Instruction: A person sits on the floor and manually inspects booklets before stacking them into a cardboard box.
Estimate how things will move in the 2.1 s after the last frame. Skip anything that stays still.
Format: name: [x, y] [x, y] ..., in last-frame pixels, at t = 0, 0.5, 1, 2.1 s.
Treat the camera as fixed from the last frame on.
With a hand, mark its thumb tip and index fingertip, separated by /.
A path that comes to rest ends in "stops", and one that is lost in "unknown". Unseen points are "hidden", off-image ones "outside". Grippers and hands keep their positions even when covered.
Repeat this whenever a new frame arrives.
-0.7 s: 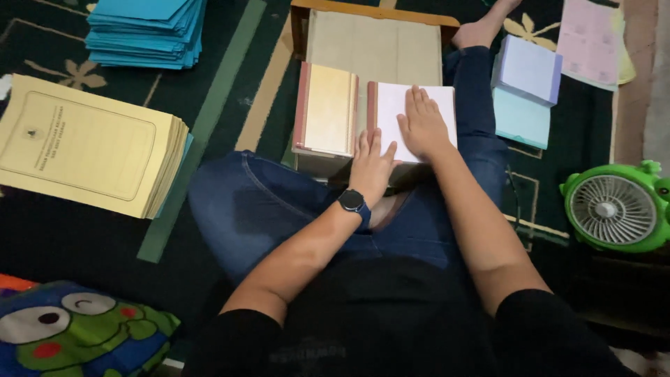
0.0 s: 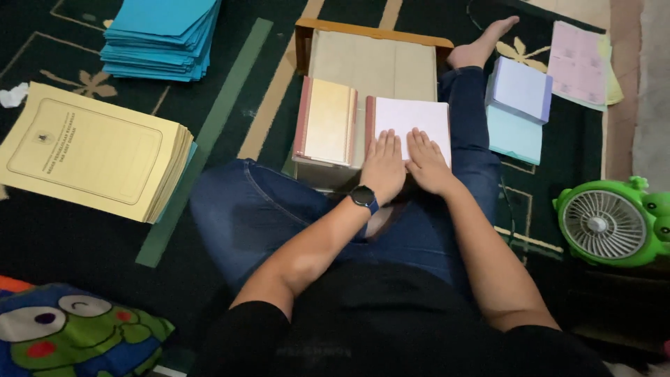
left hand: [402, 160]/[396, 138] [400, 157]/[394, 134] [403, 142]/[400, 128] [312, 131]/[295, 120]
right hand: [408, 160]/[410, 135] [397, 120]/[402, 99] [432, 141]/[438, 121] [419, 146]/[431, 120]

